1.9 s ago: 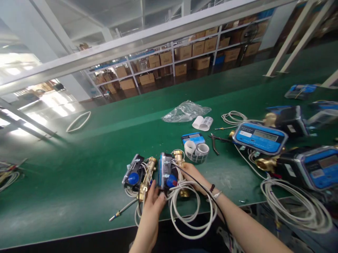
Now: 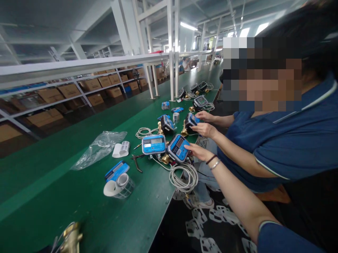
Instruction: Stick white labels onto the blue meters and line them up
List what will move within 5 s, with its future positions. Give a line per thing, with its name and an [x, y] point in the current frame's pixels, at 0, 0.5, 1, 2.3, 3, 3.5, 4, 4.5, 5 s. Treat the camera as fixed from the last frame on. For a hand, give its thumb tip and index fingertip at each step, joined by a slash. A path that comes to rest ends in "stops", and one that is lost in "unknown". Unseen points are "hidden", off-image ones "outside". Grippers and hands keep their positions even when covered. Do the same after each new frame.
blue meter with brass pipe and cables: [178, 148] [206, 150] [116, 244] stops
black cutting pliers: [137, 160] [137, 160] [137, 160] [137, 160] hidden hidden [109, 159] [140, 223] [156, 251]
right hand: [180, 145]/[181, 148] [209, 141]/[203, 133] [124, 229]/[126, 231] [174, 231]/[185, 240] unknown

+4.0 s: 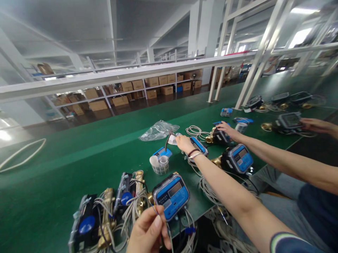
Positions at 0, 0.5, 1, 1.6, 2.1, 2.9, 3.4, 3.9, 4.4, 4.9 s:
black cutting pliers: [170, 139] [208, 192] [216, 220] [224, 220] [227, 220] [199, 174] [193, 170] [187, 166] stops
left hand: [160, 218]/[162, 211] [183, 200]/[187, 205] [193, 203]/[203, 215] [198, 203]/[207, 215] [201, 205]/[210, 219] outside unknown
right hand: [170, 141]/[172, 139] [225, 211]/[219, 217] [225, 251]/[215, 231] outside/[205, 209] outside/[207, 212] [201, 184]/[195, 166] [156, 166]/[155, 164] [169, 162]/[167, 163] [172, 163]/[170, 163] [174, 165]/[172, 167]

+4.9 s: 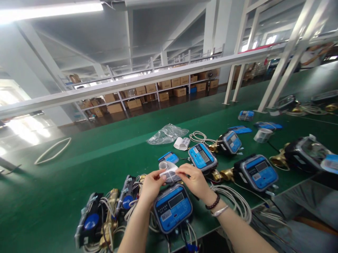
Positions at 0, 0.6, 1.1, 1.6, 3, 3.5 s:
blue meter with brass pipe and cables: [173, 208] [171, 204] [157, 208] [156, 211] stops
small white label: [170, 174] hidden hidden [175, 204] stops
left hand: [166, 176]/[166, 170] [158, 205]/[152, 194] [146, 201]/[150, 201] stops
right hand: [177, 173]/[175, 174] [188, 200]/[191, 183] [191, 194]/[189, 199] [174, 196]/[165, 184] stops

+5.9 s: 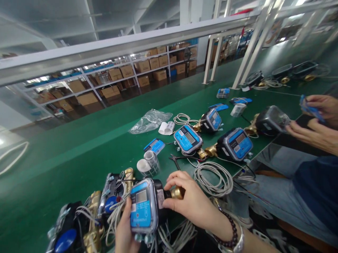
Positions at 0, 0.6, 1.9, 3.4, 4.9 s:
blue meter with brass pipe and cables: hidden [148, 207] [147, 203] [146, 204] [257, 163]
small white label: [161, 199] [161, 201] [173, 189] [160, 196] [256, 173]
right hand: [161, 207]/[164, 194] [161, 204]/[161, 196] [172, 182]/[174, 178] [157, 213]/[151, 178] [248, 138]/[235, 146]

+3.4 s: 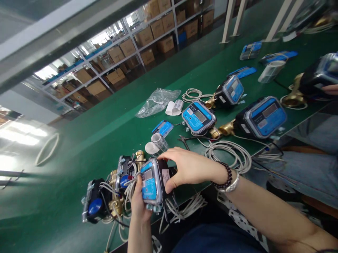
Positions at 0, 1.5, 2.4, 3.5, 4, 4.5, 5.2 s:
blue meter with brass pipe and cables: [126, 174] [126, 174] [126, 174] [119, 183] hidden hidden hidden
blue meter with brass pipe and cables: [155, 181] hidden [158, 199] [144, 195] [131, 185] [105, 199] [105, 199]
black cutting pliers: [185, 141] [185, 141] [185, 141] [185, 141] [185, 141] [185, 141] [130, 119]
small white label: [166, 176] [288, 155] hidden hidden hidden hidden hidden
left hand: [143, 177]/[150, 172] [183, 199]/[180, 200] [146, 194]/[149, 185] [127, 180]/[131, 182] unknown
right hand: [164, 191]/[156, 159] [283, 108]/[260, 121] [171, 168]/[175, 165] [174, 199]/[168, 166] [142, 208]/[137, 173] [156, 192]/[150, 182] [191, 175]/[183, 176]

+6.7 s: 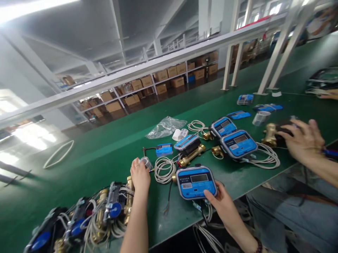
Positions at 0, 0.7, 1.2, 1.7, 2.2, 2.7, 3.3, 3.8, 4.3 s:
blue meter with brass pipe and cables: [196, 183] [194, 179] [194, 179] [194, 179] [194, 179] [194, 179] [194, 179] [196, 183] [183, 182]
roll of white labels: [145, 165] [180, 207] [194, 180] [191, 192] [198, 191] [187, 191] [133, 157] [138, 160] [138, 160]
small white label: hidden hidden hidden hidden hidden [189, 193] hidden hidden [218, 178]
left hand: [145, 167]/[144, 162] [176, 187]/[180, 174] [187, 203]/[194, 198] [198, 216]/[197, 204] [196, 199]/[194, 199] [196, 200]/[194, 204] [133, 162]/[133, 158] [158, 164]/[154, 159] [173, 182]/[179, 183]
right hand: [205, 187]/[208, 180] [185, 193]/[178, 169] [198, 194]/[198, 168] [213, 203]/[218, 185] [209, 205]/[208, 184] [199, 195]/[197, 193] [207, 197]/[204, 199] [217, 181]/[218, 170] [226, 188]/[219, 185]

